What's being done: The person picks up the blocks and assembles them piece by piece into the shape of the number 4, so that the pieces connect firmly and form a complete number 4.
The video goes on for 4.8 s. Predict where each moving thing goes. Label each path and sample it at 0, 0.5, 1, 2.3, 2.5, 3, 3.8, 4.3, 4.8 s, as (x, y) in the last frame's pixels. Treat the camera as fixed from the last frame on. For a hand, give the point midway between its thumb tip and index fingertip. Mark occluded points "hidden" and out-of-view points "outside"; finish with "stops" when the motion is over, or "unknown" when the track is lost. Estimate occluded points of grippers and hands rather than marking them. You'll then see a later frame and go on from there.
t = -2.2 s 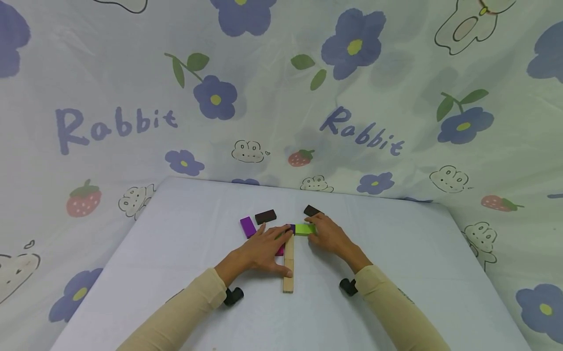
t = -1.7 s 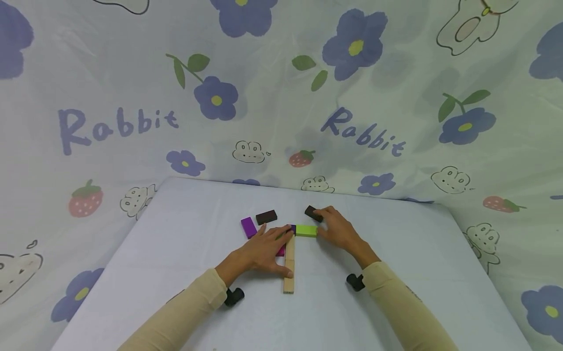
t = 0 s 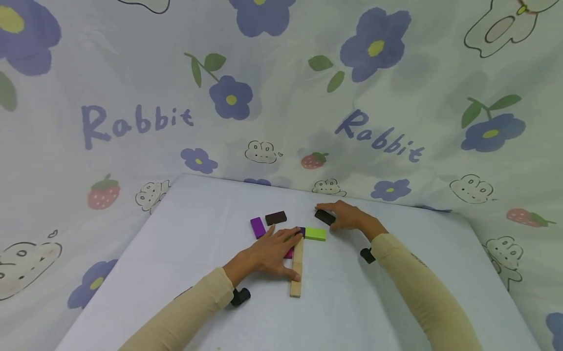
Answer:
dark brown rectangular block: (325, 217) (325, 216) (326, 212) (312, 212) (308, 211) (303, 214) stops
right hand: (314, 220) (314, 219) (315, 214) (300, 213) (297, 213) (290, 215) stops

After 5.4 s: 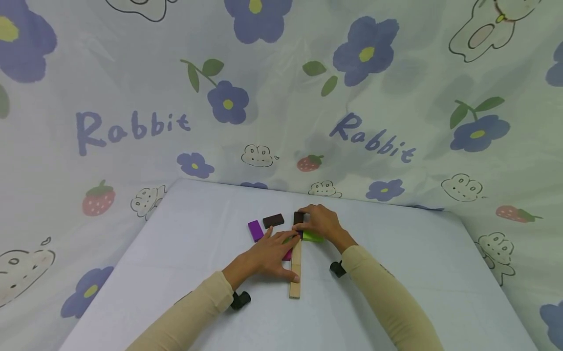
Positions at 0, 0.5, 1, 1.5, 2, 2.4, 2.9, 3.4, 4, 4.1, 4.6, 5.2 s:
right hand: (287, 221) (287, 221) (287, 220) (288, 219) (291, 218) (295, 225) (292, 238) (289, 245) (288, 247) unknown

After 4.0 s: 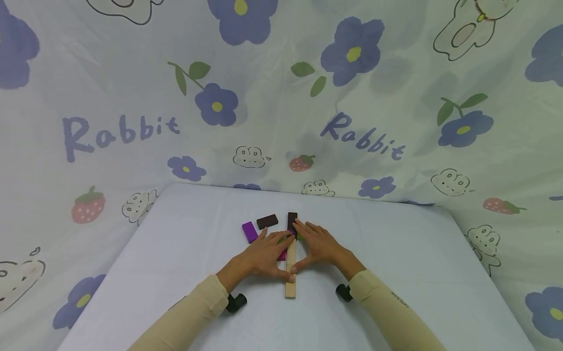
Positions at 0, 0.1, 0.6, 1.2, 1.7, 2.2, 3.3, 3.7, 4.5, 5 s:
magenta square block: (282, 256) (282, 256) (282, 256) (282, 256) (282, 256) (282, 256) (279, 242) (282, 233) stops

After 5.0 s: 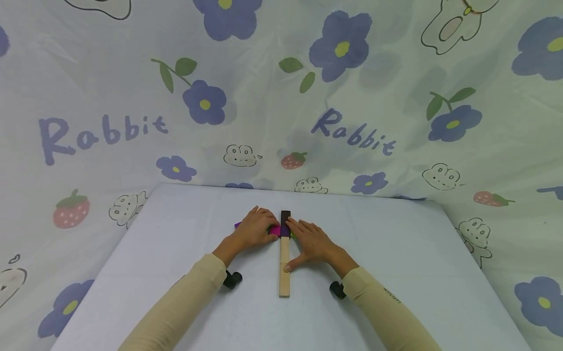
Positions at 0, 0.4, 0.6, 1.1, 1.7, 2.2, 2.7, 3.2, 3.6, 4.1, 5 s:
purple rectangular block: (238, 225) (238, 225) (238, 225) (238, 225) (238, 225) (241, 234) (239, 238) (244, 237) (248, 235) (255, 231) (259, 230)

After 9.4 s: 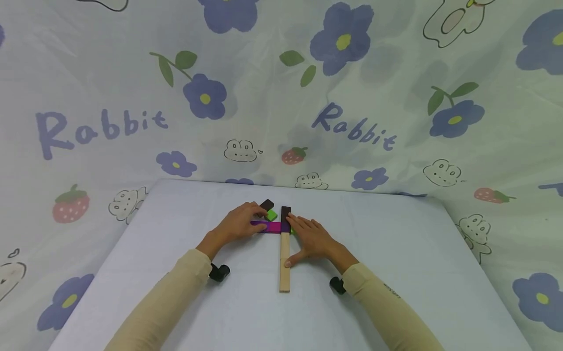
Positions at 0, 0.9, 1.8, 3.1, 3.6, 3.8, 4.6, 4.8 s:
dark brown rectangular block: (266, 206) (264, 207) (264, 206) (256, 212) stops
left hand: (257, 223) (255, 207) (256, 208) (248, 212) stops

